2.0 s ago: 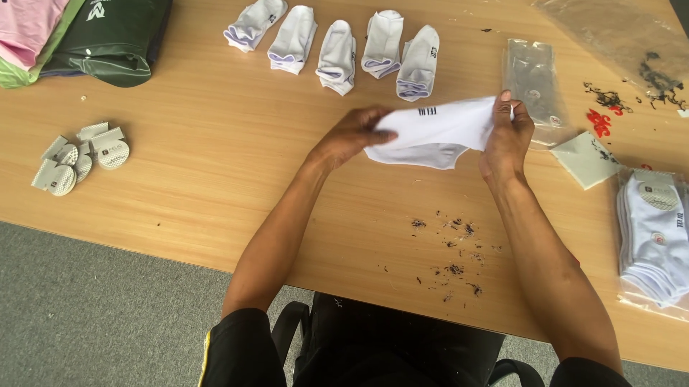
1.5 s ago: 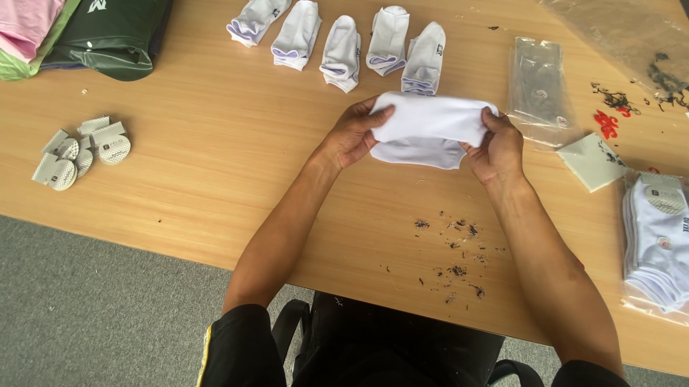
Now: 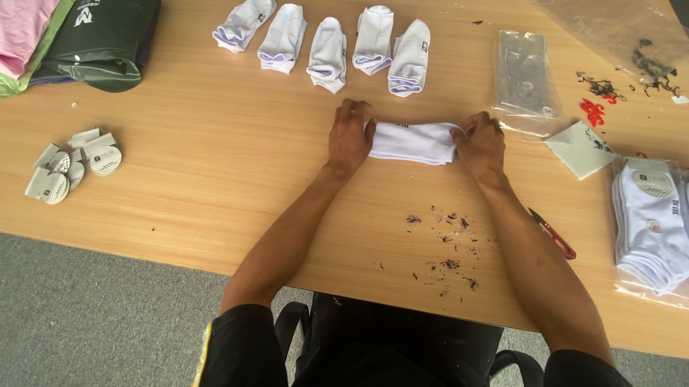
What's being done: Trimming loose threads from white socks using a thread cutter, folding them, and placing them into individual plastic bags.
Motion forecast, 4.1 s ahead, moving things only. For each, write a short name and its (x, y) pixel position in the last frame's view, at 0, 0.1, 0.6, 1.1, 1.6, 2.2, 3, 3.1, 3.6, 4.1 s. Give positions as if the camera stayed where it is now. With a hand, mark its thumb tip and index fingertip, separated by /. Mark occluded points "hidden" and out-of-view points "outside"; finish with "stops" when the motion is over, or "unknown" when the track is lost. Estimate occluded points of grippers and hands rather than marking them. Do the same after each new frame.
white ankle sock with black logo: (413, 140) (417, 140) (414, 139) (421, 142) (403, 143) (403, 143) (398, 144) (399, 142) (449, 107) (427, 119)
white ankle sock: (413, 157) (413, 157) (413, 157) (413, 157) (413, 157) (413, 157) (398, 155) (399, 153) (433, 113) (419, 124)
grey cardboard sock label: (102, 156) (102, 156) (102, 156) (102, 156) (102, 156) (266, 134) (311, 135) (315, 132) (362, 83) (417, 57)
left hand: (374, 120)/(370, 115) (386, 128)/(392, 121) (399, 154)/(392, 122) (400, 153)/(392, 121) (216, 123)/(211, 106) (269, 143)/(259, 141) (319, 141)/(299, 101) (329, 132)/(307, 92) (359, 67)/(360, 44) (402, 52)/(422, 48)
right hand: (456, 131)/(468, 125) (457, 129)/(459, 112) (432, 139)/(434, 134) (471, 168)/(474, 184) (476, 188)/(472, 195) (447, 149)/(447, 151) (375, 143)/(373, 122) (377, 135)/(372, 114) (452, 81)/(446, 66) (418, 80)/(413, 83)

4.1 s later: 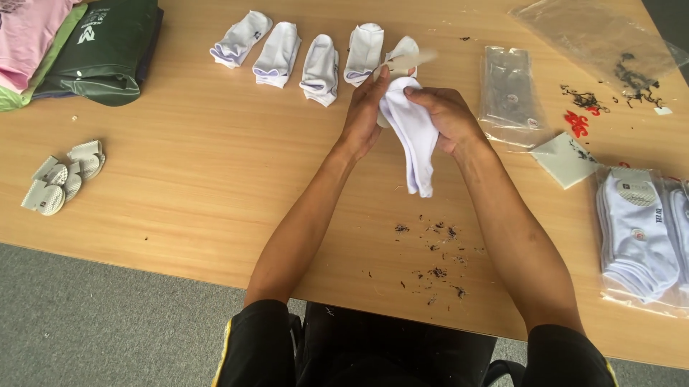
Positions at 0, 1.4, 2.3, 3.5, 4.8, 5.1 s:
white ankle sock with black logo: (413, 131) (389, 122) (375, 122) (355, 154) stops
white ankle sock: (405, 135) (382, 129) (368, 126) (349, 159) stops
grey cardboard sock label: (396, 73) (387, 87) (356, 81) (339, 125) (332, 128) (335, 129)
small round size sticker: hidden hidden hidden (529, 131) (356, 162) (364, 169)
left hand: (387, 68)/(407, 64) (385, 81)/(385, 71) (353, 79)/(352, 68) (337, 123)/(326, 120) (337, 129)/(328, 127) (337, 129)/(329, 127)
right hand: (404, 94)/(400, 97) (427, 77)/(426, 59) (427, 121)/(422, 120) (532, 137)/(531, 129) (353, 163)/(360, 161) (360, 170)/(366, 168)

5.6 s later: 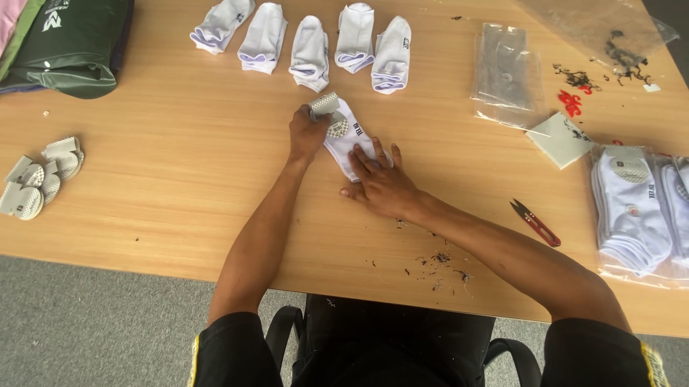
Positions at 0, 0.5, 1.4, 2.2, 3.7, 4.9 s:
white ankle sock with black logo: (351, 143) (351, 144) (547, 96) (602, 144) (419, 137) (417, 163)
white ankle sock: (346, 148) (345, 149) (539, 100) (594, 147) (412, 142) (412, 169)
grey cardboard sock label: (331, 115) (331, 114) (567, 39) (601, 100) (401, 104) (385, 140)
small round size sticker: hidden hidden (538, 127) (614, 182) (446, 159) (440, 167)
clear plastic bag: (508, 75) (508, 75) hidden (517, 75) (366, 128) (323, 144)
left hand: (328, 116)/(317, 112) (329, 116)/(318, 112) (573, 37)/(568, 16) (508, 91)/(496, 94) (377, 168)/(390, 164) (336, 185)/(343, 184)
right hand: (341, 191)/(352, 157) (337, 213)/(353, 157) (575, 43)/(572, 36) (601, 108)/(589, 104) (406, 108)/(404, 110) (386, 143)/(391, 151)

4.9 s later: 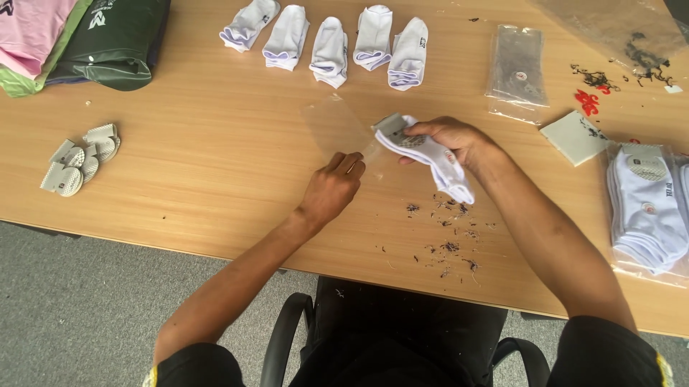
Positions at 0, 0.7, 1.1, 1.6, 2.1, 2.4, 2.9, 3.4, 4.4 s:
white ankle sock with black logo: (428, 154) (453, 180) (446, 186) (422, 180) (389, 155) (388, 143) (380, 141) (382, 132) (375, 140)
white ankle sock: (424, 159) (450, 184) (441, 190) (413, 185) (382, 160) (381, 149) (371, 146) (375, 137) (372, 149)
grey cardboard sock label: (398, 131) (409, 174) (406, 169) (397, 143) (371, 110) (365, 98) (357, 99) (360, 87) (349, 122)
small round size sticker: (451, 158) (473, 175) (464, 180) (432, 183) (394, 169) (397, 160) (390, 160) (390, 147) hidden
clear plastic bag: (339, 134) (343, 147) (342, 149) (351, 120) (343, 76) (341, 59) (345, 59) (358, 60) (338, 117)
left hand: (350, 173)/(357, 173) (386, 169)/(384, 169) (392, 183)/(391, 178) (389, 162)/(386, 158) (378, 145)/(374, 143) (375, 141)/(367, 124) (370, 110)/(361, 97) (379, 101)/(368, 91) (370, 137)/(370, 136)
right hand: (400, 134)/(404, 142) (417, 170)/(424, 179) (415, 168)/(421, 176) (405, 145)/(405, 152) (387, 131)/(392, 124) (383, 117)/(402, 107) (376, 116)/(399, 104) (376, 110)/(382, 120) (372, 146)/(378, 138)

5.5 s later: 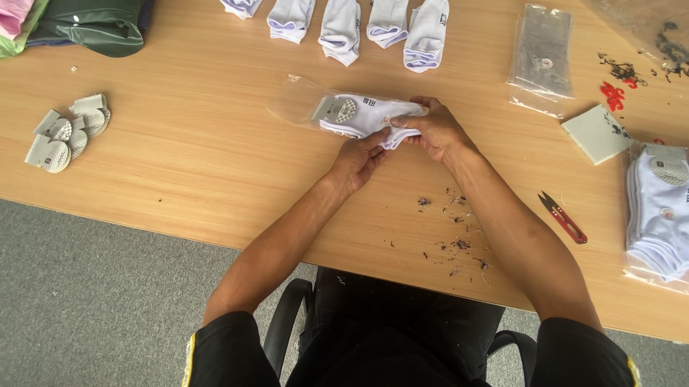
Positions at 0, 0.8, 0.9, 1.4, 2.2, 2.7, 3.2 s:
white ankle sock with black logo: (372, 117) (374, 122) (372, 124) (368, 132) (374, 141) (382, 145) (382, 140)
white ankle sock: (368, 128) (372, 133) (370, 135) (364, 142) (370, 152) (377, 152) (375, 149)
grey cardboard sock label: (337, 109) (338, 114) (334, 114) (332, 123) (340, 132) (354, 120) (356, 115)
small round size sticker: hidden (385, 122) (382, 124) (378, 131) (386, 143) (391, 150) (390, 144)
clear plastic bag: (336, 110) (345, 115) (344, 116) (351, 125) (369, 138) (376, 136) (378, 135)
left hand: (392, 126)/(388, 131) (369, 118)/(375, 125) (364, 121)/(371, 124) (369, 130)/(372, 129) (382, 141)/(387, 140) (369, 136)/(374, 139) (369, 139)/(375, 137)
right hand: (390, 121)/(412, 98) (382, 125)/(394, 121) (380, 123)/(392, 124) (381, 126)/(395, 130) (393, 132)/(404, 134) (401, 153)/(404, 153) (398, 149)/(398, 154)

